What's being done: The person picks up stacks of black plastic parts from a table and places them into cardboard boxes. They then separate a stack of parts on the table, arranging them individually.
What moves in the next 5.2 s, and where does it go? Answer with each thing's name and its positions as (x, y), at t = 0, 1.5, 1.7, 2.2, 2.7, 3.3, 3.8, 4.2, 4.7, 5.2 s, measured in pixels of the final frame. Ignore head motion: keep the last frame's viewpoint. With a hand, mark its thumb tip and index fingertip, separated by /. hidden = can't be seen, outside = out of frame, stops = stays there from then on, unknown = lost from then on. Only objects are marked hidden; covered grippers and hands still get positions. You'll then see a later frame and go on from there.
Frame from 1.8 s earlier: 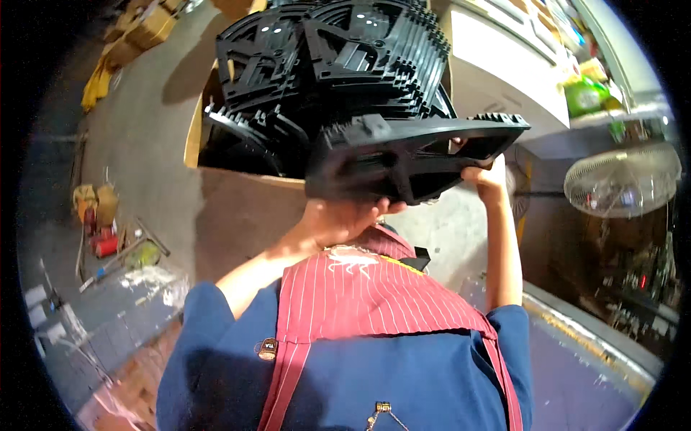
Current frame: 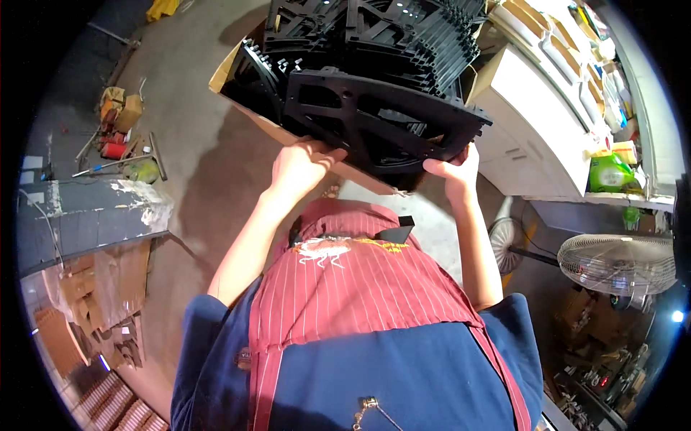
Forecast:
stack of black plastic fan-shaped parts: (380, 124) (358, 141) (364, 147) (361, 136) (361, 136) (361, 136) (361, 136) hidden hidden hidden
left hand: (335, 155)/(330, 155) (275, 133)/(278, 105) (286, 140)/(294, 112) (325, 137)/(319, 70) (331, 144)/(330, 94) (202, 178)/(204, 166) (171, 157)/(174, 154) (165, 129)/(167, 133) (169, 46)/(169, 47) outside
right hand: (428, 164)/(442, 131) (405, 169)/(424, 138) (399, 177)/(426, 139) (468, 142)/(498, 113) (309, 130)/(296, 95) (293, 134)/(299, 118) (151, 56)/(163, 62) outside unknown

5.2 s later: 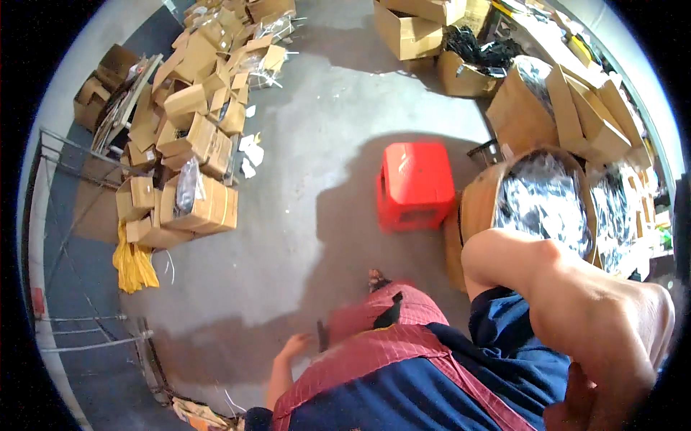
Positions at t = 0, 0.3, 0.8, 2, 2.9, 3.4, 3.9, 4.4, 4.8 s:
white tie strip: hidden hidden hidden hidden (495, 48) (495, 48) (495, 48) (495, 47) (511, 38)
left hand: (311, 339)/(311, 335) (289, 300)/(289, 301) (267, 129)/(269, 132) (375, 61)/(372, 64) (489, 59)/(487, 61) (488, 62)/(487, 63) (462, 67)/(456, 69) (485, 60)/(478, 60) (490, 44)/(485, 47)
right hand: (589, 427)/(580, 410) (472, 44)/(453, 62) (342, 21)/(342, 32) (432, 56)/(435, 61) (525, 79)/(526, 85) (534, 78)/(534, 82) (523, 62)/(527, 68) (504, 57)/(511, 67) (520, 42)/(522, 47)

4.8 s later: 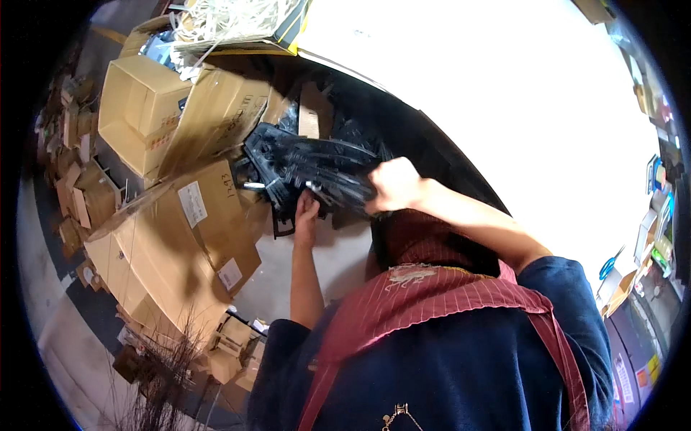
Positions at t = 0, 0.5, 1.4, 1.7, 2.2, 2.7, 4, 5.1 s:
bundle of black plastic fan-shaped parts: (329, 172) (449, 139) (552, 144) (555, 144) (550, 145) (548, 144) (572, 147) (581, 164)
white tie strip: (339, 160) (385, 174) (553, 143) (580, 166) (531, 120) (498, 95) (552, 69) (195, 21)
left hand: (317, 203)/(311, 191) (392, 128)/(408, 112) (548, 147)/(529, 159) (602, 221)/(578, 226) (621, 288)/(605, 280) (500, 109)/(493, 87) (543, 64)/(538, 48) (214, 17)/(209, 17)
right hand: (374, 209)/(386, 190) (622, 188)/(586, 111) (570, 163)/(566, 152) (575, 170)/(569, 158) (571, 163)/(567, 149) (572, 162)/(568, 146) (586, 177)/(578, 151) (585, 197)/(584, 191)

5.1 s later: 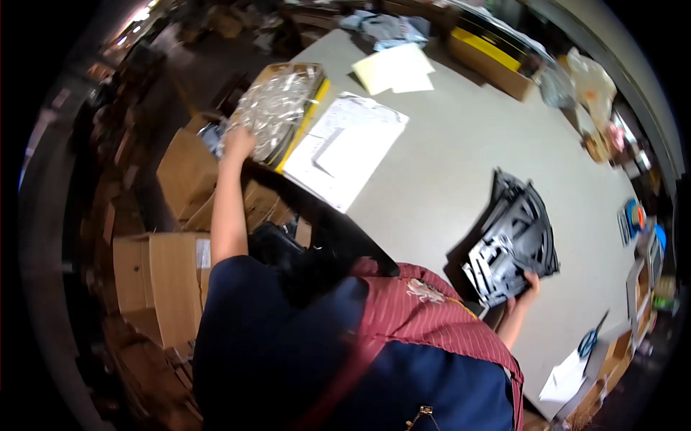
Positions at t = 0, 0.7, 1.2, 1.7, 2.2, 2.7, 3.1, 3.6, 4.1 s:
bundle of black plastic fan-shaped parts: (512, 242) (473, 223) (483, 229) (478, 225) (480, 231) (474, 218) (451, 212) (441, 213) (420, 213)
black plastic fan-shaped frame: hidden hidden (489, 231) (495, 232) (568, 260) (557, 298) stops
black plastic fan-shaped frame: hidden hidden hidden hidden hidden (497, 229) (478, 240) (494, 215) (527, 224)
left hand: (248, 136)/(246, 134) (456, 214)/(463, 225) (457, 217)/(458, 215) (459, 219)/(460, 217) (459, 219)/(457, 209) (456, 215)/(458, 212) (441, 201)/(450, 211) (425, 201)/(431, 206) (391, 198)/(396, 199)
right hand: (527, 274)/(526, 270) (498, 242)/(499, 245) (517, 255)/(512, 265) (491, 243)/(501, 241) (543, 261)/(551, 264) (469, 231)/(485, 232) (482, 210)/(493, 216) (499, 222)/(509, 223) (517, 231)/(526, 233)

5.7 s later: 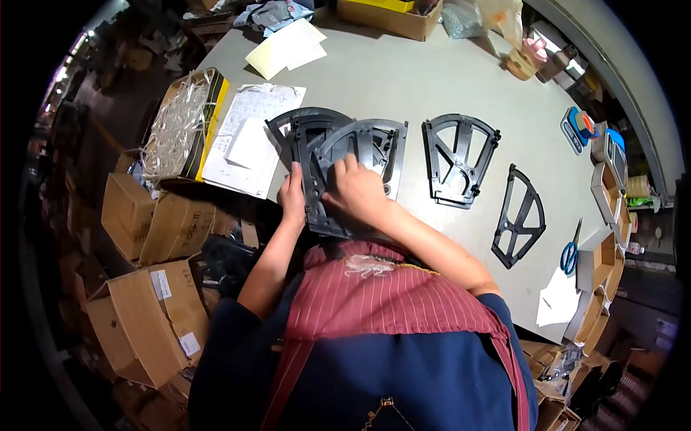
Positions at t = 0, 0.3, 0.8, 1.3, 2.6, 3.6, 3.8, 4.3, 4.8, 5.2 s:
bundle of black plastic fan-shaped parts: (329, 167) (330, 169) (330, 173) (332, 166) (323, 168) (335, 166) (351, 159) (352, 171) stops
black plastic fan-shaped frame: (362, 167) (367, 165) (354, 154) (345, 173) (420, 166) (521, 219) stops
black plastic fan-shaped frame: hidden hidden hidden hidden hidden hidden hidden (425, 112) (454, 153) (457, 159)
left hand: (293, 165)/(307, 169) (295, 165)/(312, 170) (293, 167)/(304, 168) (297, 167)/(307, 167) (289, 169)/(300, 167) (299, 165)/(316, 163) (325, 164)/(334, 160) (326, 169)/(327, 160) stops
right hand: (329, 195)/(345, 171) (376, 172)/(392, 149) (408, 167)/(408, 152) (384, 182)/(390, 176) (454, 168)/(450, 169) (511, 195)/(523, 190) (386, 193)/(393, 169) (450, 135)/(452, 127) (477, 165)/(485, 168) (480, 173)/(488, 172)

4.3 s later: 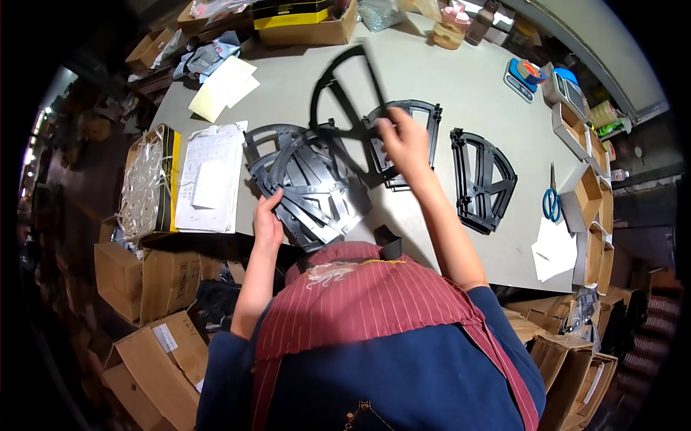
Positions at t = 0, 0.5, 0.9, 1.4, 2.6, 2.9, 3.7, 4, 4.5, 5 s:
bundle of black plastic fan-shaped parts: (304, 185) (307, 181) (307, 184) (308, 182) (302, 184) (302, 185) (302, 166) (315, 160) (322, 157) (297, 179)
black plastic fan-shaped frame: (351, 108) (399, 139) (405, 144) (408, 144) hidden hidden hidden hidden hidden hidden
black plastic fan-shaped frame: hidden (309, 181) (310, 184) (311, 182) (406, 142) (406, 140) hidden hidden hidden hidden
black plastic fan-shaped frame: hidden hidden hidden hidden (307, 186) (309, 187) (406, 141) stops
black plastic fan-shaped frame: hidden hidden hidden hidden hidden hidden (271, 162) (282, 155) (296, 152) (437, 136)
left hand: (280, 190)/(280, 181) (280, 191)/(280, 187) (279, 189)/(279, 183) (280, 190)/(281, 186) (277, 191)/(280, 189) (274, 189)/(281, 187) (271, 181)/(281, 182) (284, 180)/(285, 189) (287, 180)/(292, 185) (265, 181)/(273, 183)
right hand: (381, 121)/(382, 114) (425, 143)/(435, 143) (432, 150)/(440, 147) (432, 152)/(442, 148) (440, 144)/(446, 141) (355, 169)/(364, 169) (296, 213)/(292, 194) (301, 204)/(295, 187) (297, 199)/(296, 179) (443, 170)/(447, 137)

